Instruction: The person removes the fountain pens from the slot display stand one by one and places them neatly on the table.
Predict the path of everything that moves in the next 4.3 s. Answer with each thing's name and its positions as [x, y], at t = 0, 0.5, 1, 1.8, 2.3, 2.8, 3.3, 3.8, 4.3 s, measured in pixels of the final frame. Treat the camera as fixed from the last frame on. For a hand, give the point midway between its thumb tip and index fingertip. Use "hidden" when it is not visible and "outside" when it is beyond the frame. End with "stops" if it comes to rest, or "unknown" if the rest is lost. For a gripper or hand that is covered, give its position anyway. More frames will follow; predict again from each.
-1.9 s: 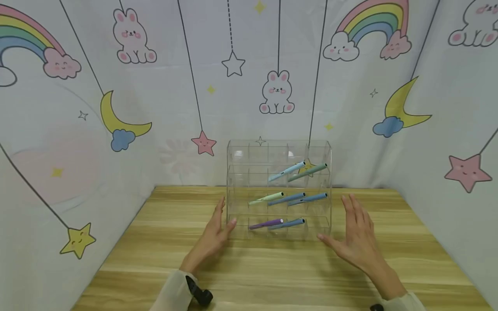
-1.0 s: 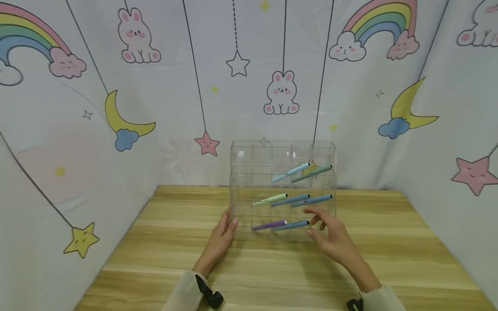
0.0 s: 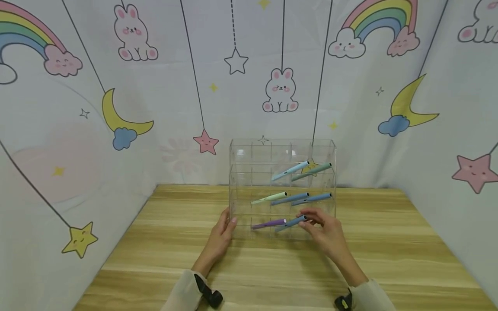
blue fountain pen: [291, 224] [298, 218] [312, 215] [343, 219] [345, 228] [342, 236] [343, 243] [343, 246] [344, 247]
right hand: [295, 217] [301, 211] [313, 204] [336, 197] [335, 203] [331, 212] [331, 220] stops

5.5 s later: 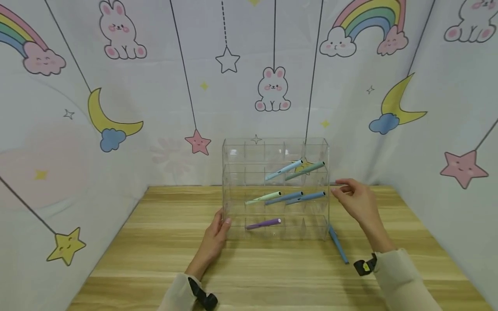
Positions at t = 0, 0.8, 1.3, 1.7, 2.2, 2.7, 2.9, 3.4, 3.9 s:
right hand: [327, 184] [320, 177] [313, 174] [306, 171] [299, 169] [296, 165] stops

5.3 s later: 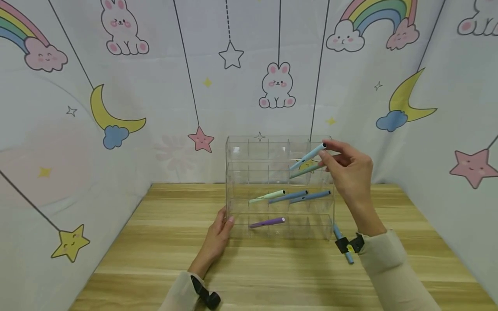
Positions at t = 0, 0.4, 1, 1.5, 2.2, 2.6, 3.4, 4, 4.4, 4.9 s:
light blue fountain pen: [307, 156] [320, 157] [335, 165] [347, 174] [356, 188] [356, 197] [356, 215] [352, 233] [351, 237] [350, 239]
right hand: [316, 147] [325, 144] [336, 145] [341, 149] [347, 162] [346, 172] [343, 189] [337, 209] [336, 213] [334, 215]

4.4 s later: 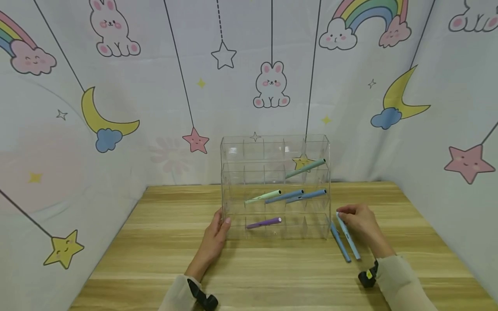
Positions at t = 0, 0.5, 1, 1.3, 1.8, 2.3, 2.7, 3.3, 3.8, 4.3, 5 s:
right hand: [332, 212] [331, 214] [331, 215] [333, 213] [340, 202] [343, 192] [342, 183] [337, 168] [333, 165] [328, 165] [320, 162]

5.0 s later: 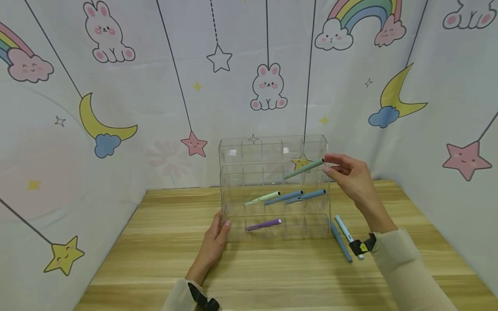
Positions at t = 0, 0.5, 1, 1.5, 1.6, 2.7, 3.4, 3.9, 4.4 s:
dark green fountain pen: [304, 168] [304, 168] [304, 168] [305, 168] [305, 168] [306, 169] [308, 167] [317, 161] [332, 157]
right hand: [318, 162] [316, 162] [313, 162] [313, 162] [313, 163] [313, 163] [316, 161] [327, 156] [343, 152]

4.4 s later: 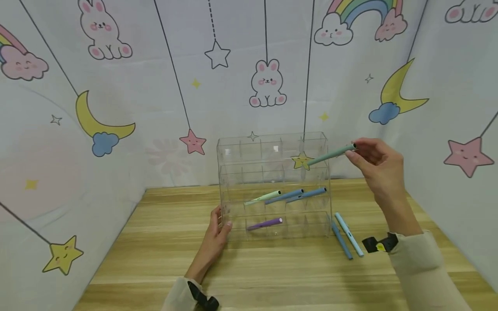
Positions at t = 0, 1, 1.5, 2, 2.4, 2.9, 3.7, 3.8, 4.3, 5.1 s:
dark green fountain pen: [332, 155] [358, 170] [366, 187] [368, 203] [366, 216] [366, 228] [357, 236] stops
right hand: [343, 149] [361, 154] [362, 164] [359, 179] [353, 190] [348, 203] [340, 211] [340, 212] [339, 213] [340, 199]

